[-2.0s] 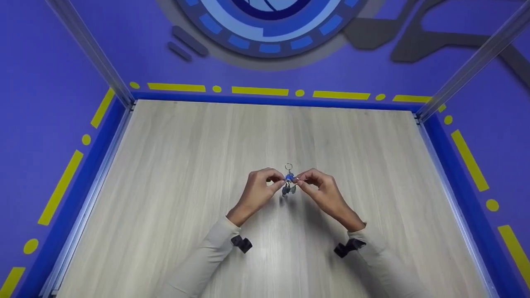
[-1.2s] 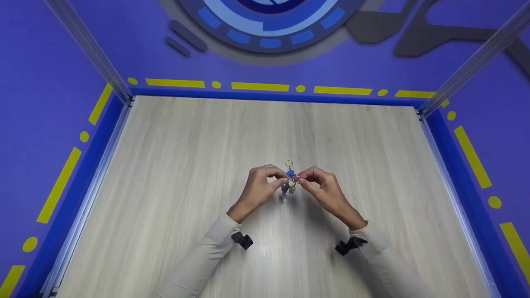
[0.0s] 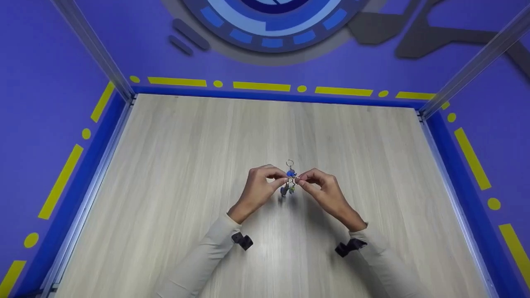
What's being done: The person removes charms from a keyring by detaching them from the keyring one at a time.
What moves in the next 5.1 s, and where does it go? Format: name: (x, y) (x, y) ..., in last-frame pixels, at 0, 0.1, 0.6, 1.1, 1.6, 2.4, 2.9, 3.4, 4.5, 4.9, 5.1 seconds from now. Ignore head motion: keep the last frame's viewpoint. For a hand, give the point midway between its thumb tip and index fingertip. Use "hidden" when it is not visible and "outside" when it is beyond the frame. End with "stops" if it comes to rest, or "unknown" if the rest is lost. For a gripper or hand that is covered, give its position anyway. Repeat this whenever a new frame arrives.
light blue charm: (291, 190) (291, 189) (290, 189) (293, 190) (302, 187) (304, 182) stops
right hand: (302, 185) (301, 186) (299, 187) (303, 189) (315, 180) (311, 168) (305, 168) (296, 178) (290, 185) stops

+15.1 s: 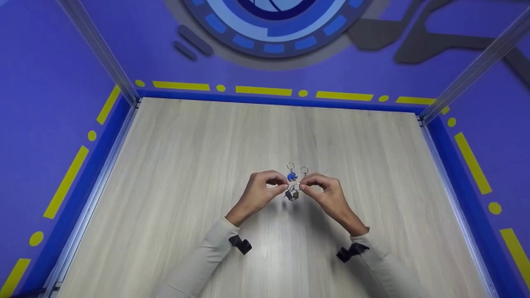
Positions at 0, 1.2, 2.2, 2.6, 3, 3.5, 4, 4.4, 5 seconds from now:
keyring with key and dark blue charm: (288, 192) (279, 190) (274, 192) (277, 192) (280, 192) (279, 191) (279, 191) (284, 194) (286, 192)
olive and blue charm: (296, 195) (286, 198) (280, 189) hidden hidden hidden hidden hidden (279, 192)
left hand: (292, 188) (285, 184) (280, 186) (281, 187) (284, 187) stops
right hand: (302, 189) (297, 192) (283, 178) (280, 173) (279, 171) (284, 178) (288, 190) (286, 194) (288, 194)

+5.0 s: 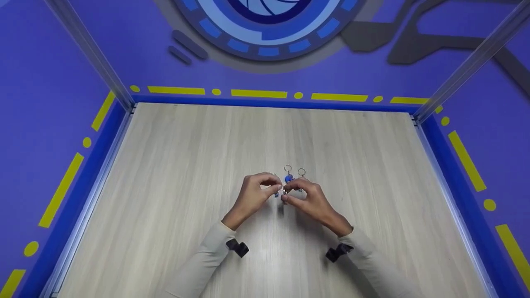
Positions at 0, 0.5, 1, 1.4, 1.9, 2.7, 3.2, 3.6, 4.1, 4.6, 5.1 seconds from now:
right hand: (286, 197) (290, 194) (293, 191) (294, 189) (296, 187) (293, 189) (296, 187) stops

